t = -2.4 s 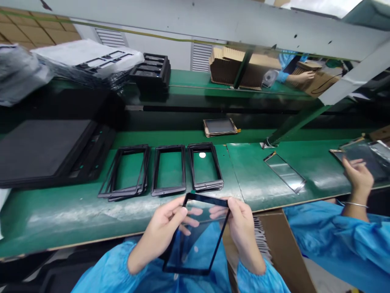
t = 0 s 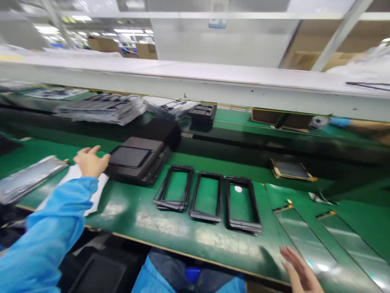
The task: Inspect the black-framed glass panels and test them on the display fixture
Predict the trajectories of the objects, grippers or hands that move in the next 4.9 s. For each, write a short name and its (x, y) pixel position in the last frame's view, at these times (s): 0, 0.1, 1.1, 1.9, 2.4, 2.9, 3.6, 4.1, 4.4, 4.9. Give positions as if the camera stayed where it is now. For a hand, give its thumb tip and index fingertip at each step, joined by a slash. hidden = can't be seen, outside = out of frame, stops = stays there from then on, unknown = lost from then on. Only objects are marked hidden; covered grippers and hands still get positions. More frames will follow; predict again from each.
black-bordered glass panel: (303, 238) (303, 238) (321, 283) (239, 262) (233, 253) (230, 252) (231, 268) (223, 256) (210, 268) (225, 250)
thin black plastic frame: (207, 195) (207, 195) (208, 190) (221, 235) (230, 251) (231, 254) (228, 270) (232, 251) (221, 260) (228, 252)
left hand: (119, 145)/(117, 141) (138, 150)/(139, 150) (203, 174)/(202, 167) (210, 221)/(215, 207) (212, 219)/(214, 204) (211, 219)/(213, 202) (215, 237)/(217, 221) (233, 268)/(236, 226) (226, 261)/(232, 236) (205, 223)/(204, 213)

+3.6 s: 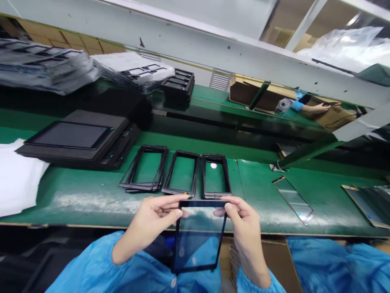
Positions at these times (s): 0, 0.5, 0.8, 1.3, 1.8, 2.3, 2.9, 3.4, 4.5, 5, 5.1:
black-bordered glass panel: (199, 236) (193, 228) (179, 240) (195, 221) (196, 220) (194, 231) (197, 239) (209, 246) (177, 235) (90, 110) (91, 110)
thin black plastic frame: (199, 236) (198, 224) (185, 236) (197, 221) (196, 221) (194, 231) (197, 240) (208, 246) (178, 235) (89, 110) (91, 110)
left hand: (185, 212)/(188, 197) (202, 234)/(207, 199) (196, 231)/(203, 208) (175, 201)/(176, 192) (175, 198)/(174, 183) (199, 212)/(206, 209) (198, 206)/(202, 206) (201, 232)/(210, 205) (191, 208)/(202, 196) (68, 101)/(63, 100) (71, 100)/(68, 101)

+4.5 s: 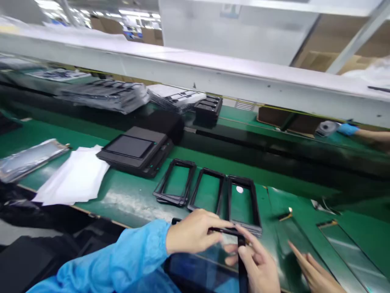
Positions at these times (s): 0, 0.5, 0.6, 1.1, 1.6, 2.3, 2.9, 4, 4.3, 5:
black-bordered glass panel: (207, 260) (146, 128) (146, 128) (148, 131) stops
thin black plastic frame: (207, 260) (146, 128) (146, 128) (148, 131) stops
black-bordered glass panel: (302, 248) (302, 248) (302, 248) (288, 231) (308, 278) (260, 268) (250, 264) (249, 251) (246, 245) (266, 266)
thin black plastic frame: (207, 192) (207, 192) (207, 192) (207, 192) (205, 189) (222, 228) (225, 229) (233, 251) (233, 249) (229, 269)
left hand: (221, 234)/(232, 222) (134, 121)/(131, 120) (135, 120)/(133, 121) (182, 146)/(183, 144) (208, 167)/(206, 165) (213, 210)/(219, 195) (211, 213)/(219, 201) (217, 219)/(218, 200) (216, 216)/(217, 197) (219, 232)/(222, 218)

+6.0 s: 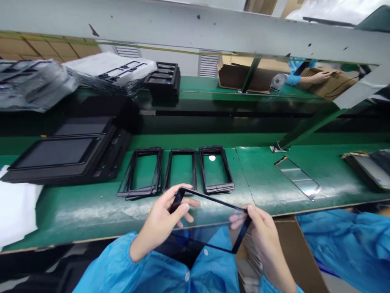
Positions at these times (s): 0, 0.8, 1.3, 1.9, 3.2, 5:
black-bordered glass panel: (207, 220) (205, 229) (195, 236) (204, 235) (213, 222) hidden
thin black plastic frame: (207, 220) (205, 229) (195, 236) (204, 235) (213, 222) hidden
left hand: (189, 201)/(187, 188) (199, 206)/(207, 194) (210, 217)/(220, 211) (201, 205)/(206, 202) (191, 201)/(192, 180) unknown
right hand: (247, 203)/(237, 211) (240, 212)/(238, 208) (229, 216)/(225, 210) (237, 199)/(223, 200) (242, 209)/(241, 204) unknown

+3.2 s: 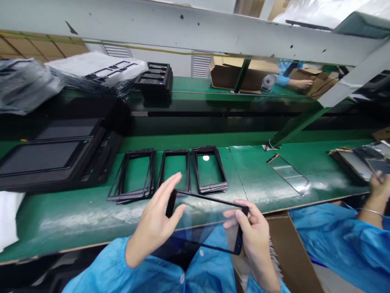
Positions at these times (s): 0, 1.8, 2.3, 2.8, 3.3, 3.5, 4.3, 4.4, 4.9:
black-bordered glass panel: (205, 221) hidden (81, 107) stops
thin black plastic frame: (205, 221) hidden (81, 107) stops
black-bordered glass panel: (288, 174) (288, 174) (288, 174) (274, 178) (256, 206) (253, 215) (218, 223) (218, 223) (214, 222)
thin black plastic frame: (174, 171) (174, 171) (172, 174) (172, 171) (189, 204) (197, 204) (200, 217) (201, 218) (208, 222)

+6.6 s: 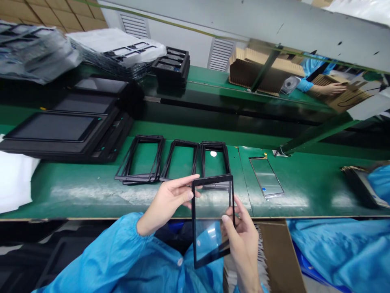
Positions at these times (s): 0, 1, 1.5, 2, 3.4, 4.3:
black-bordered glass panel: (213, 221) (210, 218) (204, 233) (207, 231) (201, 216) (196, 230)
thin black plastic frame: (213, 221) (210, 218) (204, 233) (207, 231) (201, 216) (196, 230)
left hand: (196, 192)/(198, 175) (197, 194)/(199, 179) (190, 205)/(194, 188) (198, 216)/(210, 191) (184, 193)/(180, 185) (207, 204)/(216, 203)
right hand: (224, 213)/(233, 196) (226, 213)/(234, 198) (234, 198)/(230, 195) (213, 205)/(214, 187) (245, 203)/(234, 203) (225, 209)/(216, 195)

